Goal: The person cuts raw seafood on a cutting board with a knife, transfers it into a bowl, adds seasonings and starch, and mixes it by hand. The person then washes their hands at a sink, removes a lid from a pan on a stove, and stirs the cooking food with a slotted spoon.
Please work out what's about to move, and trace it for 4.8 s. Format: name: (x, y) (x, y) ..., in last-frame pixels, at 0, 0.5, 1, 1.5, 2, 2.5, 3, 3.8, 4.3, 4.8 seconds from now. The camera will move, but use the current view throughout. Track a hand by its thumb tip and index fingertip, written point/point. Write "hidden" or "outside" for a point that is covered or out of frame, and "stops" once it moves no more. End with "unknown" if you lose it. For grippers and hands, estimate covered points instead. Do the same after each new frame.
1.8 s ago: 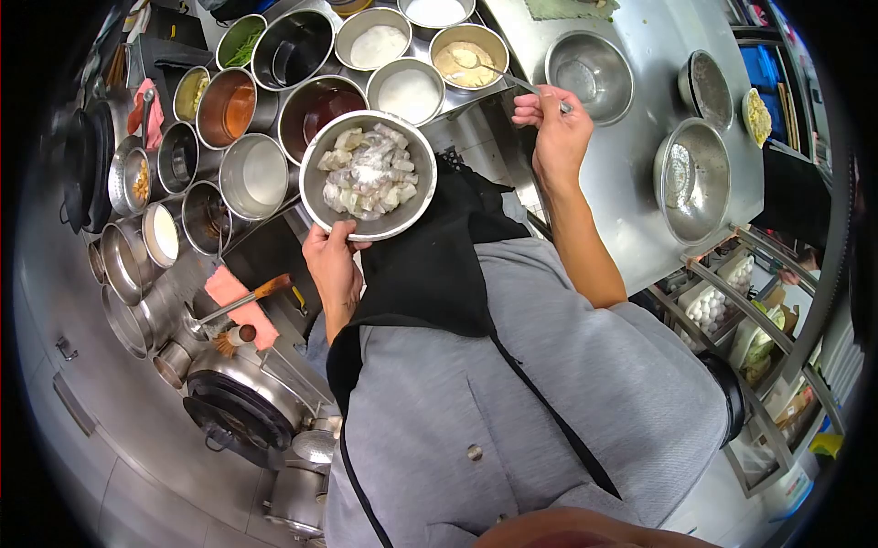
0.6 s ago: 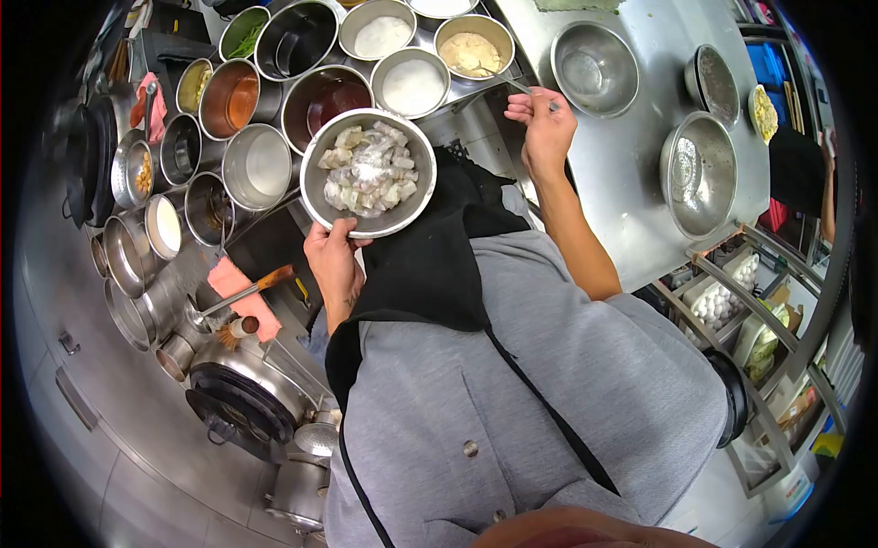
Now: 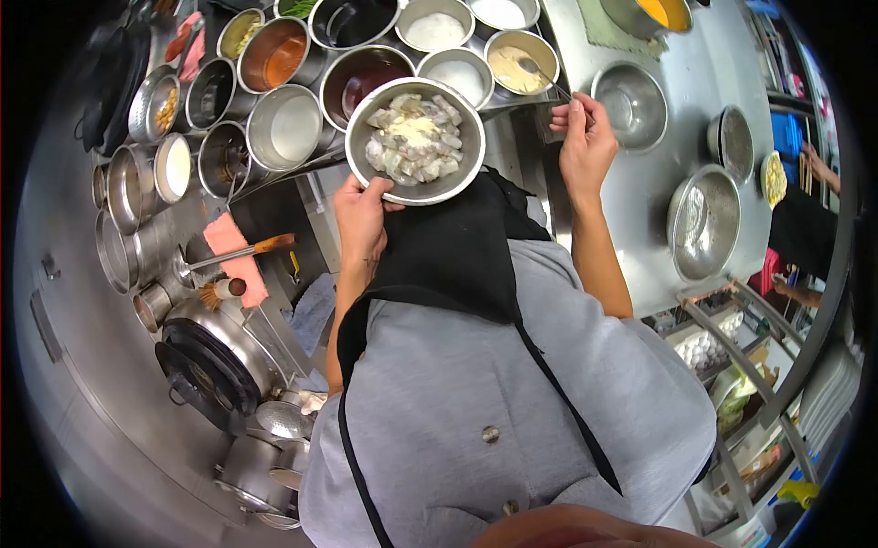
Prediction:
steel bowl of raw seafood: (414, 141) (321, 206) (241, 274) (220, 269) (227, 209) (236, 184) (238, 180) (239, 182) (235, 210) (228, 248)
long metal seasoning spoon: (551, 84) (507, 51) (515, 62) stops
steel pot of orange oil: (274, 56) (274, 56) (271, 54) (270, 45) (198, 74) (182, 123) (180, 139) (185, 139) (237, 43) (260, 56)
left hand: (388, 179)/(388, 169) (316, 252)/(312, 240) (252, 314)/(246, 306) (227, 306)/(223, 298) (226, 250)/(226, 241) (233, 223)/(234, 213) (236, 216)/(236, 208) (238, 215)/(239, 208) (235, 250)/(235, 241) (233, 285)/(230, 277)
right hand: (573, 101)/(571, 95) (481, 68)/(487, 63) (295, 49)/(311, 57) (292, 38)/(304, 44) (216, 47)/(235, 40) (189, 91)/(199, 83) (187, 107)/(186, 100) (189, 109)/(196, 98) (261, 24)/(284, 17) (280, 45)/(298, 47)

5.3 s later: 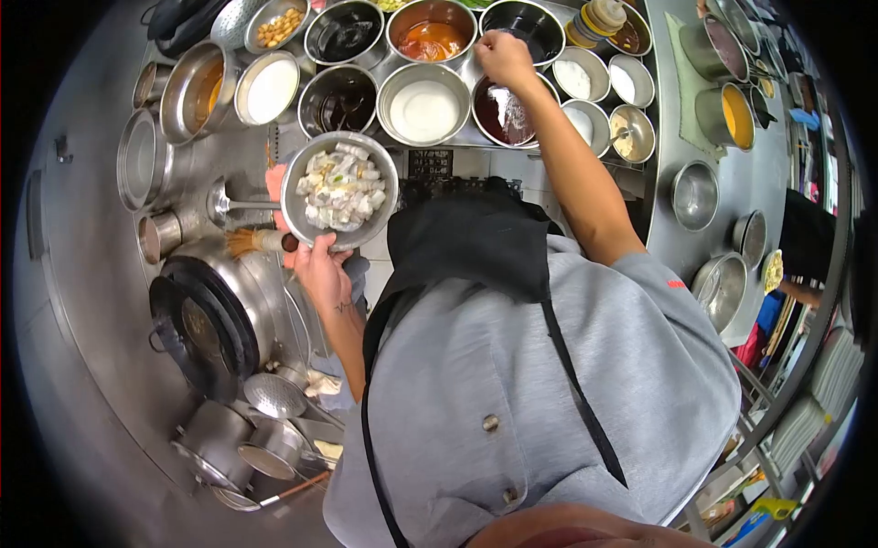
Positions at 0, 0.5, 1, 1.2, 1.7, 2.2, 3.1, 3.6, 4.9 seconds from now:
steel bowl of raw seafood: (340, 190) (447, 195) (459, 250) (448, 269) (502, 304) (598, 403) (695, 385) (737, 366) (798, 266)
left hand: (328, 233)/(323, 222) (430, 235)/(425, 222) (425, 279)/(429, 268) (416, 292)/(420, 281) (466, 316)/(470, 307) (585, 400)/(588, 397) (694, 381)/(694, 378) (737, 363)/(738, 360) (797, 272)/(797, 269)
right hand: (477, 46)/(479, 48) (474, 186)/(473, 178) (534, 263)/(540, 262) (582, 313)/(584, 303) (569, 376)/(575, 367) (572, 422)/(573, 420) (665, 374)/(663, 371) (700, 356)/(696, 356) (781, 292)/(780, 293)

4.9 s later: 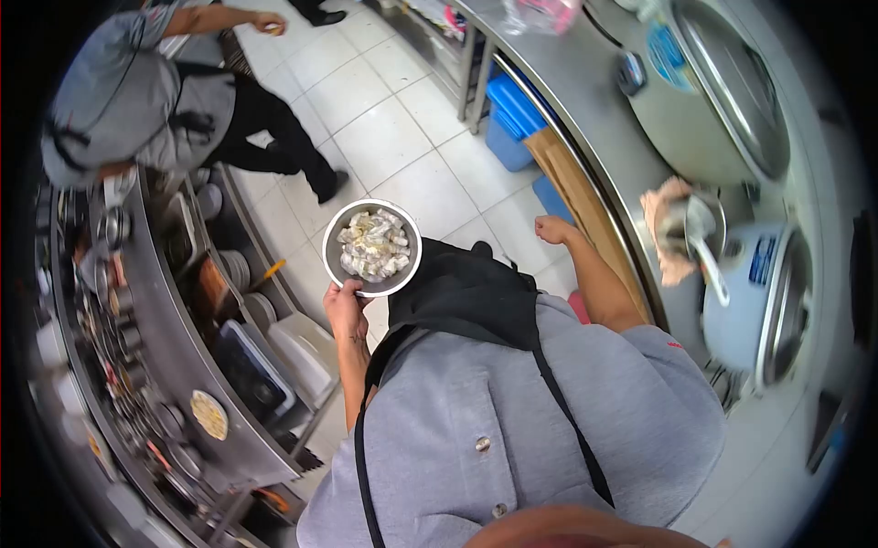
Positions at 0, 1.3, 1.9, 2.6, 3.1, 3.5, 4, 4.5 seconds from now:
steel bowl of raw seafood: (372, 248) (235, 112) (211, 56) outside outside (156, 7) (144, 17) (145, 15)
left hand: (357, 283)/(356, 274) (236, 129)/(234, 129) (203, 67)/(203, 68) outside/(195, 1) outside (152, 12)/(152, 13) (144, 18)/(144, 20) (143, 19)/(143, 19)
right hand: (538, 233)/(539, 235) (393, 44)/(398, 47) (317, 16)/(322, 19) outside outside outside unknown

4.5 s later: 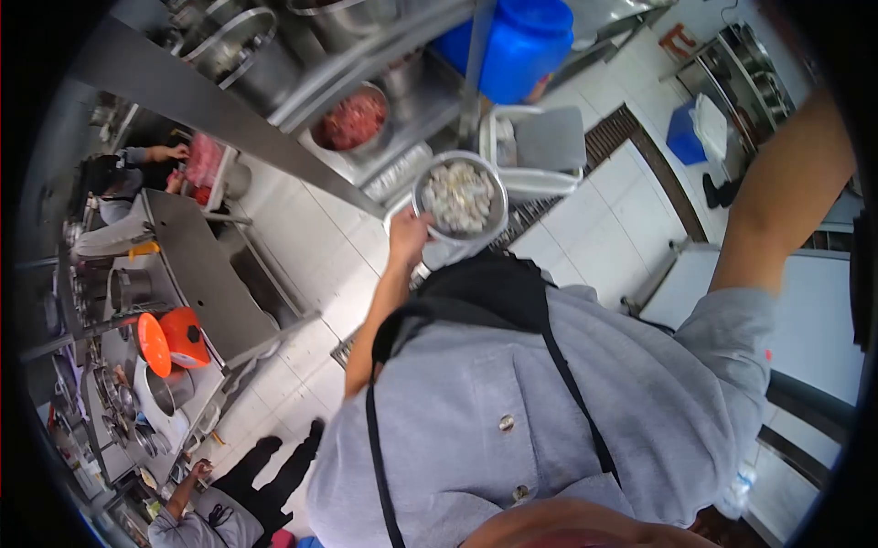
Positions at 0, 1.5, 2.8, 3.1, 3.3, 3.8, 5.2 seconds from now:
steel bowl of raw seafood: (460, 197) (478, 188) hidden hidden (439, 239) (435, 220) (515, 234)
left hand: (430, 218)/(435, 210) (452, 197)/(458, 190) unknown

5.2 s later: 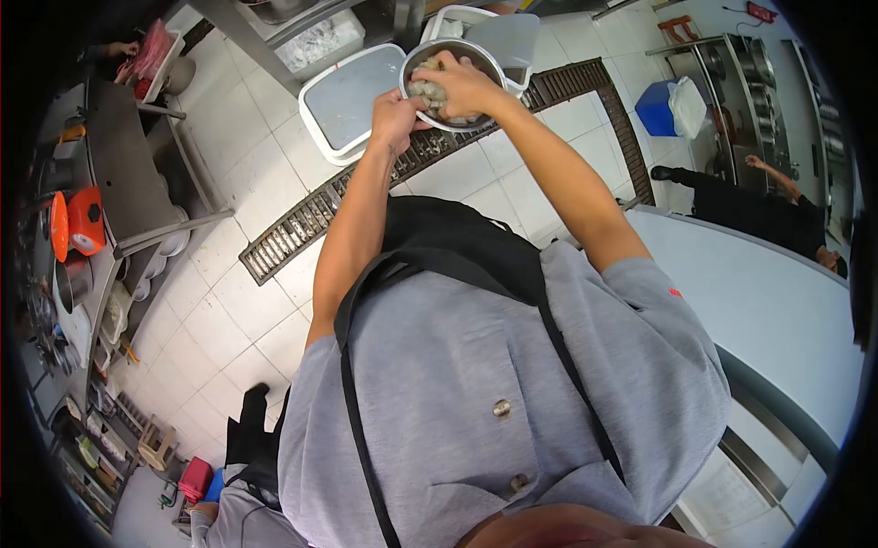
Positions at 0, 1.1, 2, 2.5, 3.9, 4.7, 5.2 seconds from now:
steel bowl of raw seafood: (451, 85) (482, 135) (481, 131) (484, 126) (499, 115) (483, 125) (472, 136)
left hand: (424, 102)/(428, 96) (458, 153)/(458, 146) (454, 150)/(457, 142) (454, 144)/(458, 136) (470, 130)/(474, 125) (455, 137)/(460, 131) (449, 148)/(453, 142)
right hand: (447, 101)/(418, 76) (480, 147)/(456, 114) (467, 140)/(454, 108) (471, 148)/(455, 106) (501, 125)/(475, 100) (491, 129)/(467, 109) (473, 139)/(455, 113)

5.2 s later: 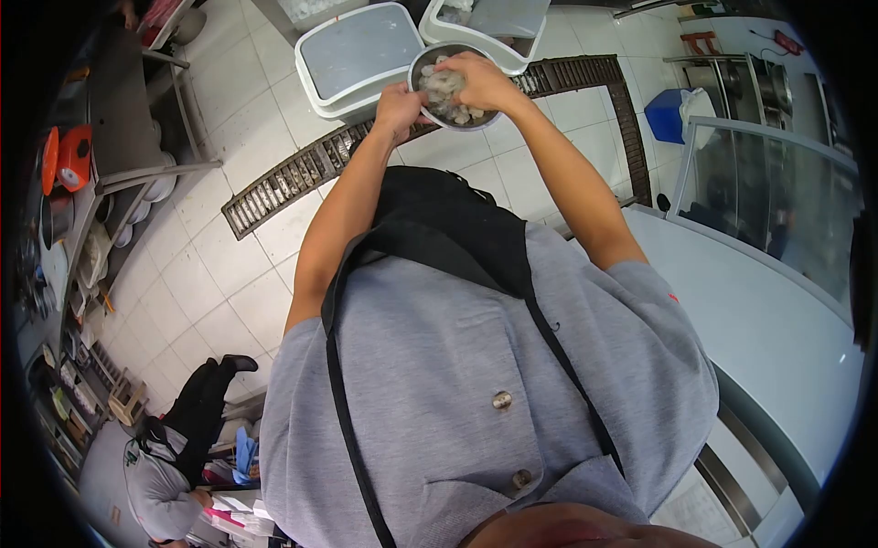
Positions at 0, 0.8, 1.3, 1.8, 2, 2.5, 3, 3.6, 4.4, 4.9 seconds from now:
steel bowl of raw seafood: (457, 86) (437, 87) (381, 62) (303, 67) (296, 82) (296, 82) (314, 69) (429, 32) (493, 51) (502, 62)
left hand: (431, 95)/(436, 91) (411, 102)/(414, 97) (363, 87)/(368, 82) (286, 93)/(284, 97) (282, 109)/(282, 108) (283, 108)/(282, 106) (301, 95)/(303, 90) (407, 52)/(408, 47) (466, 57)/(471, 54) (470, 68)/(476, 64)
right hand: (458, 91)/(442, 62) (437, 83)/(417, 60) (388, 71)/(364, 55) outside (318, 0)/outside (293, 18)/(293, 23) outside (424, 53)/(408, 18) (492, 63)/(495, 30) (494, 68)/(499, 39)

